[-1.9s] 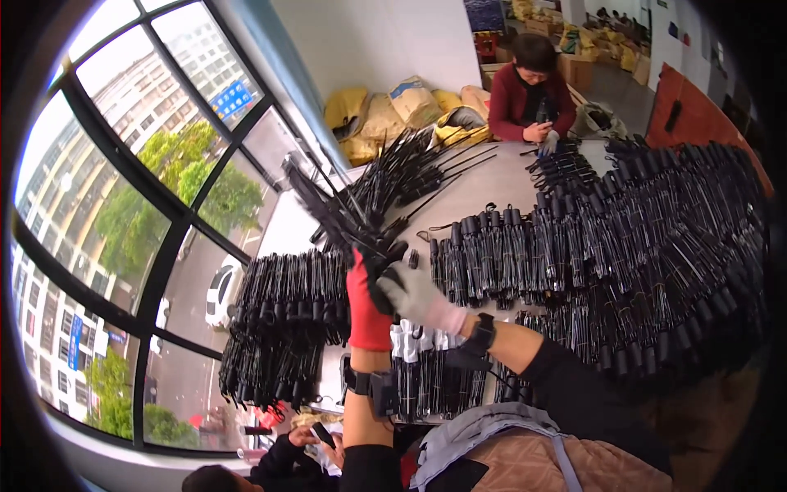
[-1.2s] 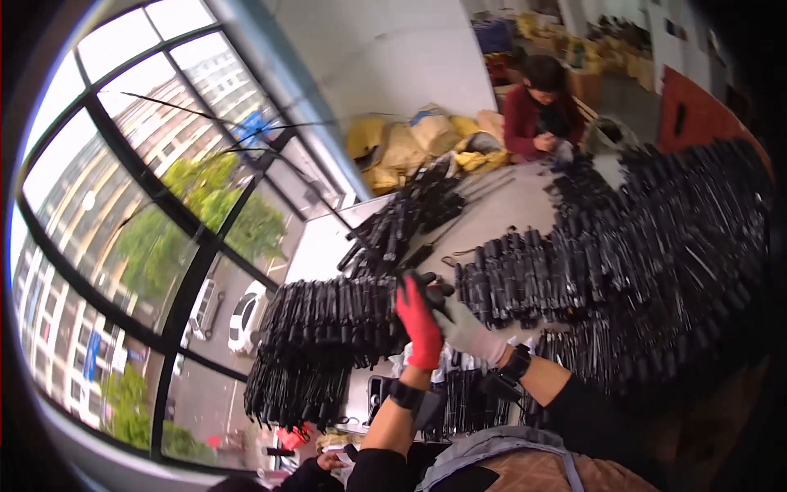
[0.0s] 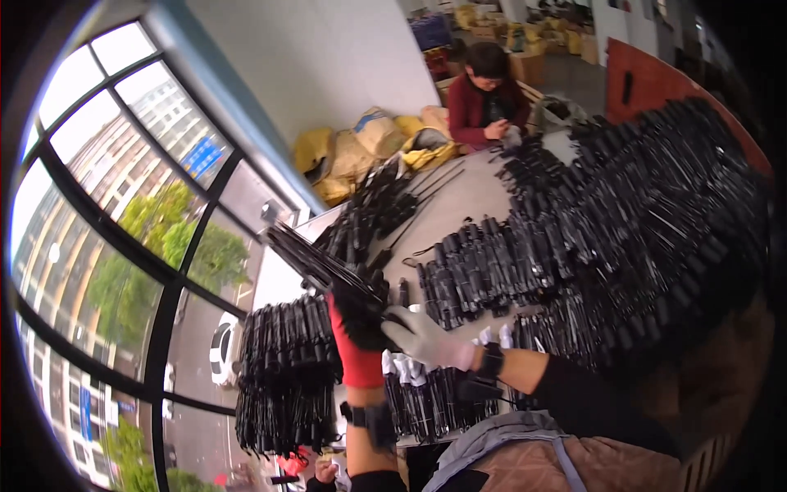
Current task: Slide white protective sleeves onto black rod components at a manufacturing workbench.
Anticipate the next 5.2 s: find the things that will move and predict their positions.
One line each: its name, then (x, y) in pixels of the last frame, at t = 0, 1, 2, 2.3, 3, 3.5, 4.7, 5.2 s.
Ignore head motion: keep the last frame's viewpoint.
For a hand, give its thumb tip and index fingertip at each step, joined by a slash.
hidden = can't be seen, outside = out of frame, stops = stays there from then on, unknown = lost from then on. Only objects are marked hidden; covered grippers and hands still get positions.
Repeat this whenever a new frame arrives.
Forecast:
black folding umbrella frame: (330, 273) (345, 310) (399, 332) (393, 343) (389, 379) (283, 425) hidden hidden
black folding umbrella frame: hidden hidden hidden hidden hidden hidden (438, 281) (400, 304)
left hand: (345, 290)/(370, 285) (272, 284)/(300, 261) (422, 346)/(415, 336) (415, 357)/(407, 345) (393, 376)/(395, 366) (304, 412)/(287, 407) (441, 271)/(450, 263) (397, 309)/(409, 288)
right hand: (389, 336)/(387, 327) (526, 361)/(516, 365) (404, 327)/(388, 299) (403, 348)/(410, 338) (448, 352)/(449, 351) (530, 318)/(533, 311) (474, 342)/(477, 333) (450, 336)/(448, 325)

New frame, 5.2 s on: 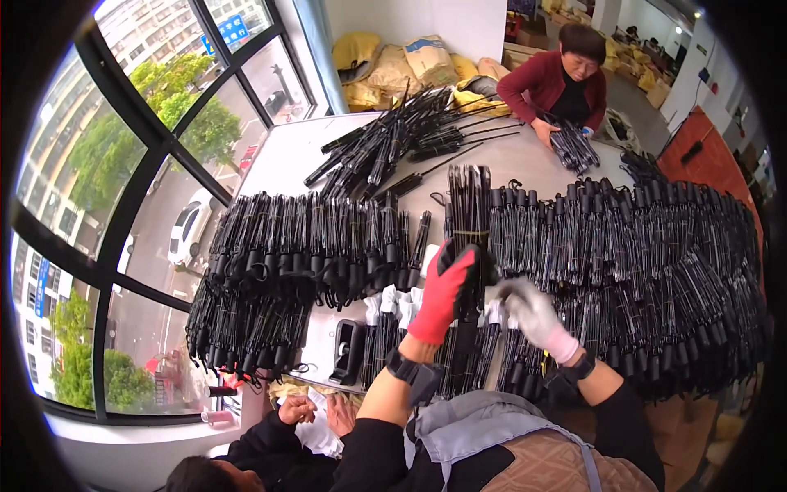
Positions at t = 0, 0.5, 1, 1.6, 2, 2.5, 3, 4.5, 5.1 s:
black folding umbrella frame: (469, 246) (477, 298) (497, 335) (485, 334) (463, 334) (452, 302) (439, 264) (312, 64) (376, 220)
left hand: (469, 252)/(480, 232) (489, 307)/(483, 275) (501, 336)/(497, 311) (497, 338)/(484, 311) (463, 344)/(453, 313) (457, 289)/(464, 267) (456, 276)/(470, 243) (457, 221)/(456, 219) (279, 144)/(319, 130)
right hand: (509, 301)/(507, 288) (495, 273)/(502, 255) (511, 303)/(505, 297) (496, 327)/(499, 310) (509, 331)/(509, 332) (533, 314)/(514, 321) (498, 321)/(505, 293) (449, 269)/(439, 252) (552, 327)/(541, 330)

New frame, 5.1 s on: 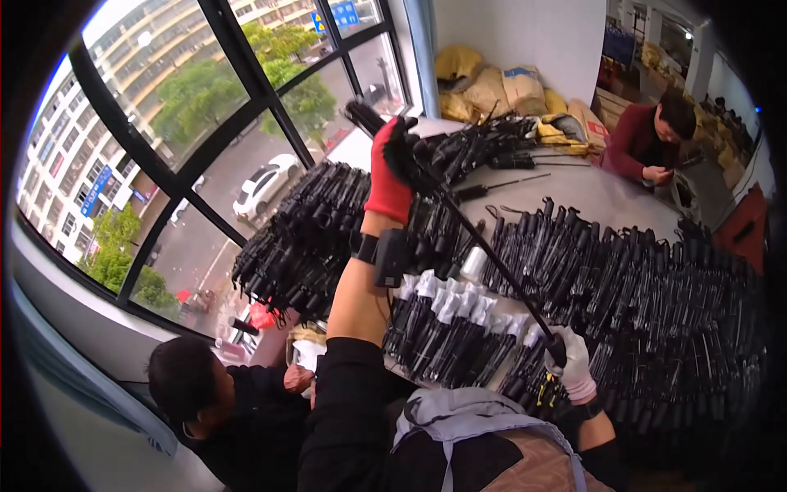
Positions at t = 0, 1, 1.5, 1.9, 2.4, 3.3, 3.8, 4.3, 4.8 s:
black folding umbrella frame: (437, 191) (433, 88) (439, 193) (509, 231) (463, 249) (465, 290) (477, 320) (492, 334) (498, 348)
yellow-handled pliers: (547, 386) (547, 386) (547, 386) (547, 386) (547, 386) (547, 386) (553, 393) (540, 389) (580, 319)
left hand: (383, 117)/(414, 118) (519, 212)/(510, 211) (368, 154)/(401, 148) (476, 185)/(492, 187) (469, 227)/(483, 222) (476, 286)/(479, 286) (489, 314)/(487, 324) (508, 345)/(516, 336) (512, 363)/(516, 352)
right hand: (557, 340)/(547, 340) (513, 256)/(515, 236) (560, 357)/(545, 360) (528, 317)/(542, 284) (539, 276)/(530, 259) (540, 318)/(538, 321) (553, 392)/(558, 389) (530, 402)/(528, 395) (586, 339)/(582, 322)

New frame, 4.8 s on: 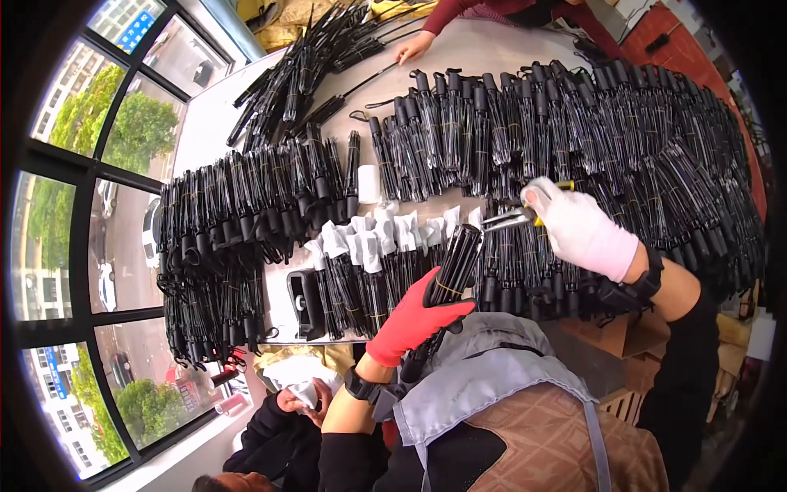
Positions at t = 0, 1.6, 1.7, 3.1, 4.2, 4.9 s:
black folding umbrella frame: (445, 293) (421, 290) (410, 289) (460, 152) (394, 192) (421, 217)
yellow-handled pliers: (531, 212) (462, 255) stops
left hand: (473, 303)/(469, 282) (438, 282)/(435, 264) (428, 284)/(423, 263) (469, 158)/(484, 116) (415, 192)/(396, 178) (426, 232)/(405, 207)
right hand: (548, 227)/(533, 209) (431, 209)/(422, 216) (423, 209)/(414, 219) (529, 161)/(523, 141) (421, 178)/(422, 147) (425, 214)/(411, 187)

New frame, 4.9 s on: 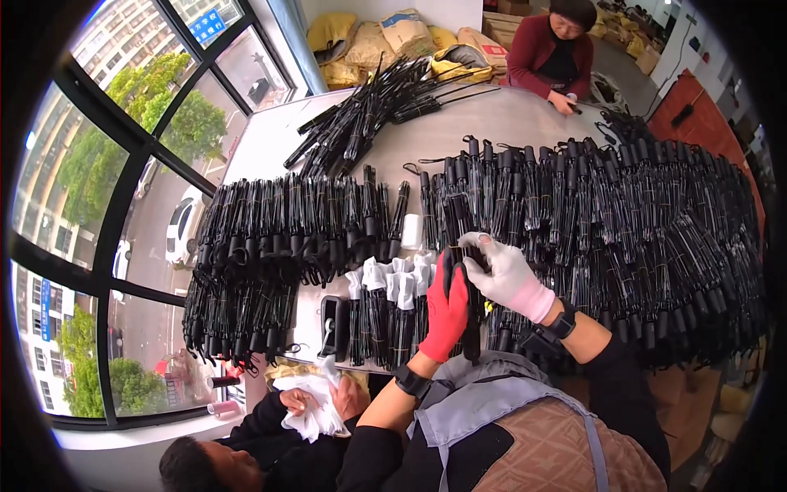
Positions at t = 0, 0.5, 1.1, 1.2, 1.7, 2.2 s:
black folding umbrella frame: (464, 264) (446, 265) (426, 241) (418, 230) (396, 227) (374, 130)
left hand: (464, 279)/(450, 255) (453, 278)/(434, 249) (419, 236)/(448, 214) (403, 233)/(440, 206) (363, 196)/(425, 176) (417, 156)/(423, 145)
right hand: (469, 261)/(462, 237) (471, 271)/(473, 264) (481, 284)/(461, 304) (472, 289)/(461, 294) (454, 273)/(444, 289) (432, 196)/(419, 187)

